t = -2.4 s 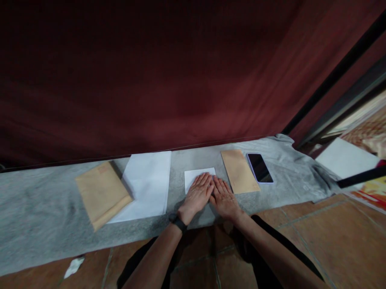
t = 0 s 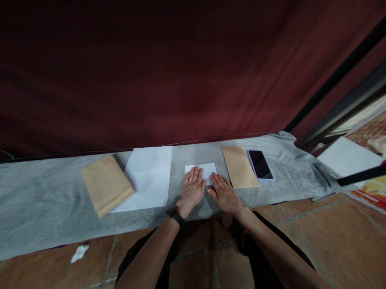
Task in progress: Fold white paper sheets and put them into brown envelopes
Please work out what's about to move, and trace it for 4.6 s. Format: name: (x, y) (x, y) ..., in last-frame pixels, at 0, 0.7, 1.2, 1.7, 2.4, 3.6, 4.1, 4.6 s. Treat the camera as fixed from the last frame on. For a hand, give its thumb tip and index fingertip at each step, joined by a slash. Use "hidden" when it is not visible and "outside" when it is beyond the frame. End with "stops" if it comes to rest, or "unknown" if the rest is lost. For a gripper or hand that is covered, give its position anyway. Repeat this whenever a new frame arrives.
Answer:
right hand: (209, 191)/(210, 178) (215, 189)/(213, 178) (207, 184)/(207, 171) (203, 178)/(204, 168) (205, 178)/(206, 167) (217, 177)/(216, 171) (218, 177)/(215, 171) (204, 179)/(204, 169)

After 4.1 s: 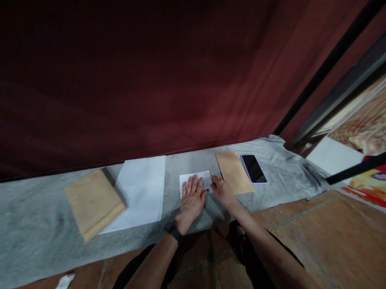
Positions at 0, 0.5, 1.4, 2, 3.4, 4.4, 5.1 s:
left hand: (205, 191)/(202, 179) (196, 189)/(194, 177) (201, 190)/(197, 178) (197, 191)/(195, 178) (206, 204)/(204, 188) (196, 203)/(184, 188) (198, 188)/(197, 176)
right hand: (213, 184)/(210, 179) (200, 188)/(200, 177) (205, 188)/(203, 176) (203, 193)/(202, 181) (203, 199)/(203, 184) (206, 206)/(209, 187) (201, 187)/(203, 176)

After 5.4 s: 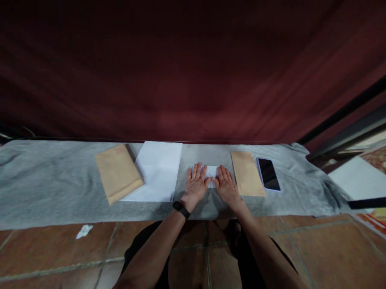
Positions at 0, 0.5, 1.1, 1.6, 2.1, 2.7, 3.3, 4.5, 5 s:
folded white paper: (209, 177) (210, 177) (211, 173) (202, 163) (217, 163) (211, 175) (210, 177) stops
left hand: (208, 179)/(205, 167) (208, 180)/(202, 167) (206, 171)/(196, 160) (197, 163)/(196, 162) (201, 164)/(204, 163) (197, 177)/(192, 158) (196, 178)/(199, 165) (211, 187)/(206, 173) (209, 186)/(206, 173)
right hand: (214, 180)/(219, 169) (222, 178)/(224, 168) (221, 172)/(220, 171) (224, 172)/(227, 160) (223, 170)/(219, 162) (224, 176)/(225, 169) (223, 177)/(224, 167) (216, 185)/(222, 172) (209, 195)/(210, 179)

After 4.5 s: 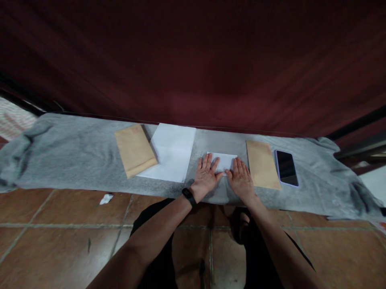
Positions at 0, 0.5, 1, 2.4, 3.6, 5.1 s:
left hand: (223, 174)/(218, 159) (220, 172)/(218, 159) (214, 170)/(211, 157) (221, 187)/(219, 171) (221, 171)/(224, 158) (217, 161)/(216, 152)
right hand: (227, 172)/(235, 160) (220, 180)/(223, 166) (225, 179)/(231, 165) (225, 184)/(228, 170) (221, 170)/(223, 159) (227, 165)/(233, 156)

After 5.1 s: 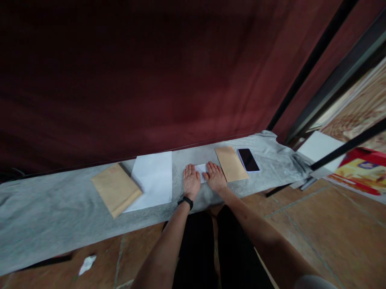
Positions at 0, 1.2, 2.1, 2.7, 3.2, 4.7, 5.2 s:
folded white paper: (198, 174) (199, 174) (200, 174) (200, 174) (200, 174) (199, 174) (205, 166)
left hand: (196, 173)/(193, 166) (204, 183)/(201, 174) (199, 191)/(188, 182) (207, 179)/(201, 170) (198, 186)/(190, 177) unknown
right hand: (205, 174)/(208, 165) (206, 174)/(208, 164) (208, 185)/(210, 174) (209, 185)/(210, 174) (209, 185)/(210, 173) (207, 175)/(207, 166) (210, 170)/(203, 166)

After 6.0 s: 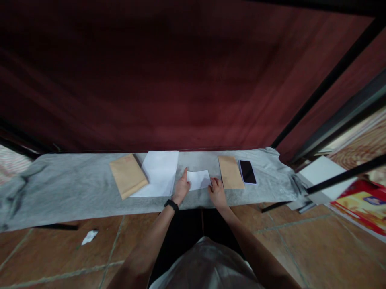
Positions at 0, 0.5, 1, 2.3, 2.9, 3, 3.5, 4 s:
left hand: (188, 183)/(186, 169) (200, 189)/(198, 179) (203, 200)/(202, 187) (201, 190)/(198, 180) (197, 183)/(194, 173) (194, 183)/(191, 173) (196, 190)/(196, 178) (198, 194)/(200, 183)
right hand: (209, 186)/(209, 178) (204, 191)/(203, 181) (207, 198)/(206, 186) (203, 184)/(202, 177) (203, 184)/(204, 176) (203, 184)/(205, 175) (205, 183)/(205, 175) (201, 188)/(200, 181)

